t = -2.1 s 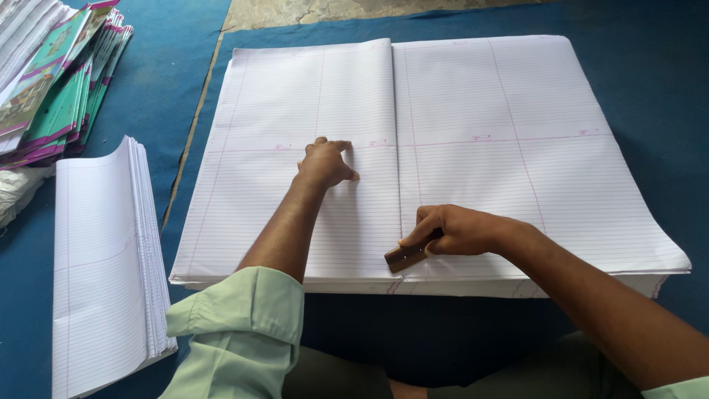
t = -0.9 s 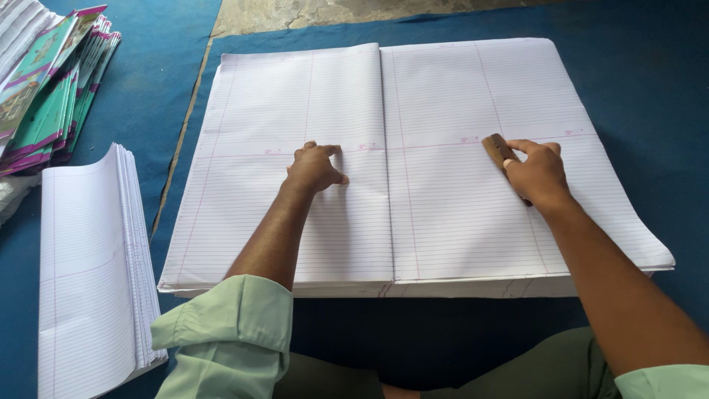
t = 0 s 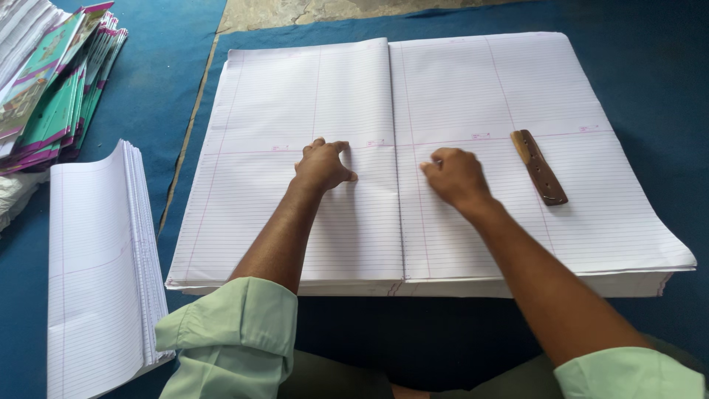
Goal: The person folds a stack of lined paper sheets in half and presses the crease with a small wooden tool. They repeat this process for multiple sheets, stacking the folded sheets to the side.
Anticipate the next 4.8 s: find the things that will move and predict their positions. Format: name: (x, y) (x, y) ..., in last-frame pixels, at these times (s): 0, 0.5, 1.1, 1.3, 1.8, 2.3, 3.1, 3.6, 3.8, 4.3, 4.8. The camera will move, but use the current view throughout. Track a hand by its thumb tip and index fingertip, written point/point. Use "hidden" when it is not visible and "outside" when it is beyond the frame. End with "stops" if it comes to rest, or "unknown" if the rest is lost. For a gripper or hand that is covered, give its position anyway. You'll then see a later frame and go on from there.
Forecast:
folded bunch of lined paper sheets: (301, 162) (299, 175) (320, 176) (346, 179) (391, 179) (396, 179) (360, 180) (351, 179) (342, 179) (335, 187) (333, 191)
left hand: (358, 180)/(346, 145) (356, 194)/(345, 158) (339, 190)/(326, 175) (302, 186)/(285, 180) (283, 191)/(283, 195) (302, 185)/(301, 184) (297, 185)/(292, 192) (299, 185)/(294, 184) (301, 189)/(286, 182) (297, 197)/(285, 191) (292, 199)/(284, 193)
right hand: (422, 165)/(434, 160) (380, 175)/(393, 183) (401, 167)/(407, 174) (428, 168)/(433, 176) (477, 170)/(485, 181) (452, 162)/(472, 147) (387, 190)/(387, 162) (355, 195)/(377, 154) (339, 197)/(362, 155) stops

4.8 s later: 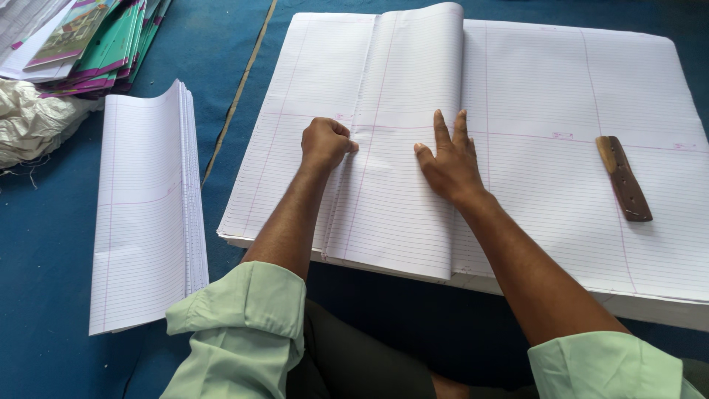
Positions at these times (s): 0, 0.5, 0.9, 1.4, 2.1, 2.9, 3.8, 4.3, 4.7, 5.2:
small brown wooden creasing tool: (624, 178) (624, 178) (624, 178) (624, 178) (624, 178) (624, 178) (624, 178) (624, 178) (624, 178) (576, 188)
folded bunch of lined paper sheets: (404, 142) (411, 146) (420, 144) (417, 143) (414, 146) (410, 153) (396, 158) (395, 148) (386, 149) (380, 146)
left hand: (357, 145)/(349, 139) (359, 146)/(356, 139) (364, 144)/(365, 139) (369, 139)/(365, 139) (365, 139)/(357, 138) (353, 148)/(348, 146) (388, 168)/(387, 136) (407, 174)/(385, 132) (398, 174)/(378, 135) (392, 172)/(373, 131)
right hand: (417, 145)/(441, 110) (419, 150)/(444, 116) (427, 154)/(452, 119) (424, 155)/(450, 120) (419, 156)/(444, 121) (413, 165)/(439, 130) (393, 171)/(418, 137) (409, 164)/(419, 134) (484, 152)/(486, 139) (561, 188)/(581, 187)

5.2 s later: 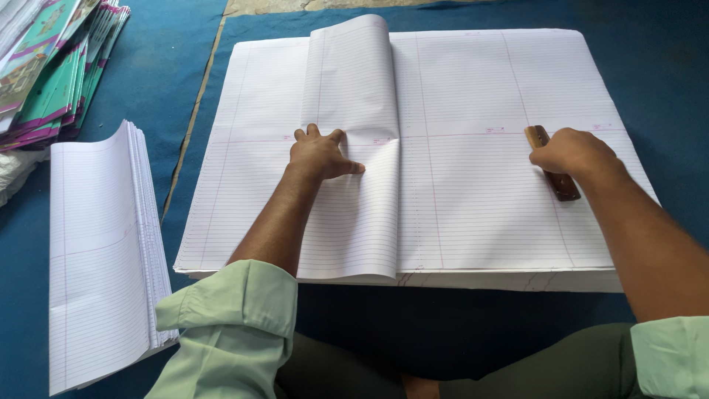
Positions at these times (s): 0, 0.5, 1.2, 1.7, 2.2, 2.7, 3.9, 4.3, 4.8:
small brown wooden creasing tool: (551, 164) (518, 149) (398, 155) (406, 156) (403, 118) (403, 78) (404, 25) (401, 24) (399, 39)
folded bunch of lined paper sheets: (350, 147) (351, 148) (358, 150) (359, 152) (360, 156) (364, 168) (373, 185) (370, 183) (365, 174)
left hand: (365, 172)/(341, 133) (366, 174)/(342, 133) (373, 176)/(346, 137) (373, 181)/(346, 136) (376, 187)/(347, 139) (382, 196)/(350, 149) (387, 212)/(357, 163) (383, 213)/(355, 162) (381, 201)/(352, 154)
right hand: (536, 165)/(555, 162) (506, 157)/(518, 153) (411, 168)/(398, 143) (419, 171)/(403, 146) (417, 139)/(403, 116) (412, 110)/(406, 85) (418, 61)/(426, 34) (417, 63)/(425, 38) (408, 82)/(408, 58)

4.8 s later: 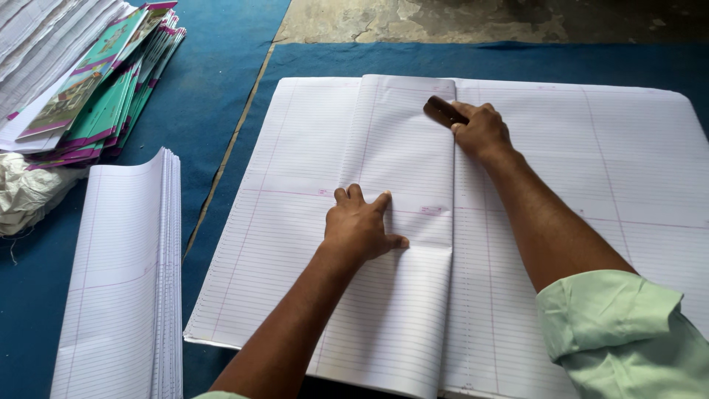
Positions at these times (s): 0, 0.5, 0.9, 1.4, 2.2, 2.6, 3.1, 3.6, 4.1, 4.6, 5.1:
small brown wooden creasing tool: (449, 115) (447, 142) (446, 169) (449, 212) (444, 267) (446, 292) (454, 310) (463, 316) (536, 277) outside outside
folded bunch of lined paper sheets: (395, 218) (394, 207) (393, 195) (393, 186) (390, 179) (388, 178) (389, 174) (390, 175) (380, 176) (371, 178) (365, 178)
left hand: (408, 250)/(384, 195) (391, 254)/(387, 182) (392, 240)/(383, 174) (393, 227)/(379, 166) (389, 218)/(375, 162) (388, 216)/(375, 162) (389, 211)/(375, 159) (389, 209)/(377, 166) (401, 211)/(386, 199) (423, 212)/(381, 189) (417, 208)/(377, 189)
right hand: (450, 126)/(453, 101) (449, 151)/(448, 126) (448, 172)/(441, 151) (447, 210)/(435, 187) (446, 256)/(425, 233) (449, 277)/(425, 257) (455, 296)/(427, 278) (468, 299)/(434, 280) (507, 259)/(497, 243) (652, 229)/(653, 216) outside

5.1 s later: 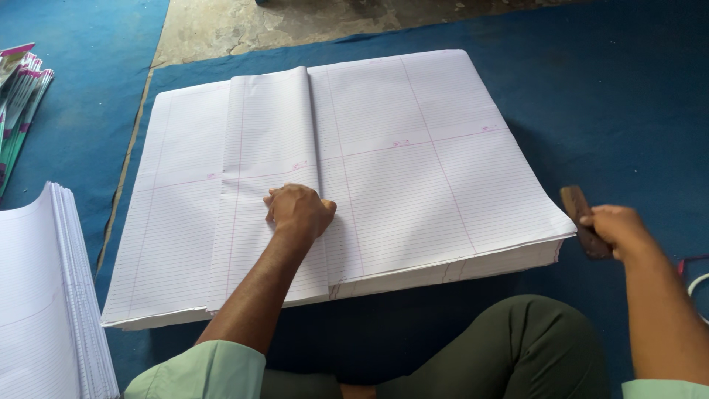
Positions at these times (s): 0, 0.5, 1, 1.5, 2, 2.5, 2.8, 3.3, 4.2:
small brown wooden creasing tool: (584, 223) (581, 272) (581, 272) (581, 272) (581, 272) (581, 272) (581, 272) (581, 272) hidden
folded bunch of lined paper sheets: (273, 184) (272, 182) (271, 180) (288, 176) (343, 161) (337, 171) (341, 177) (333, 175) (165, 207)
left hand: (327, 200)/(287, 193) (314, 199)/(297, 173) (311, 194)/(305, 187) (314, 176)/(321, 184) (336, 130)/(339, 134) (292, 161)/(302, 160) (308, 194)/(306, 195) (302, 190)/(291, 186) (127, 231)/(121, 224)
right hand: (581, 216)/(583, 212) (568, 238)/(578, 241) (507, 155)/(510, 153) (386, 175)/(389, 175) (380, 162)/(379, 183) (373, 177)/(374, 191) (373, 190)/(380, 191) (365, 196)/(375, 180) (206, 237)/(218, 209)

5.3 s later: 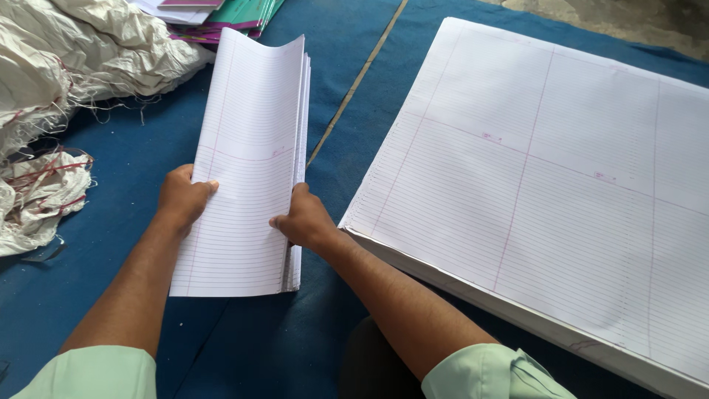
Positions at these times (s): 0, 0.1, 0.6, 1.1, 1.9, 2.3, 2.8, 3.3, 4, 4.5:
left hand: (215, 183)/(212, 174) (219, 183)/(217, 175) (221, 189)/(215, 179) (224, 196)/(196, 189) (226, 211)/(212, 212) (221, 211)/(190, 184) (285, 148)/(273, 118) (386, 186)/(385, 168) (462, 243)/(462, 217) (498, 288)/(517, 258)
right hand: (272, 215)/(294, 197) (274, 217)/(297, 199) (282, 228)/(301, 208) (280, 233)/(312, 205) (287, 234)/(311, 203) (271, 218)/(301, 180) (289, 164)/(305, 118) (429, 190)/(425, 171) (540, 258)/(551, 232) (656, 295)/(676, 281)

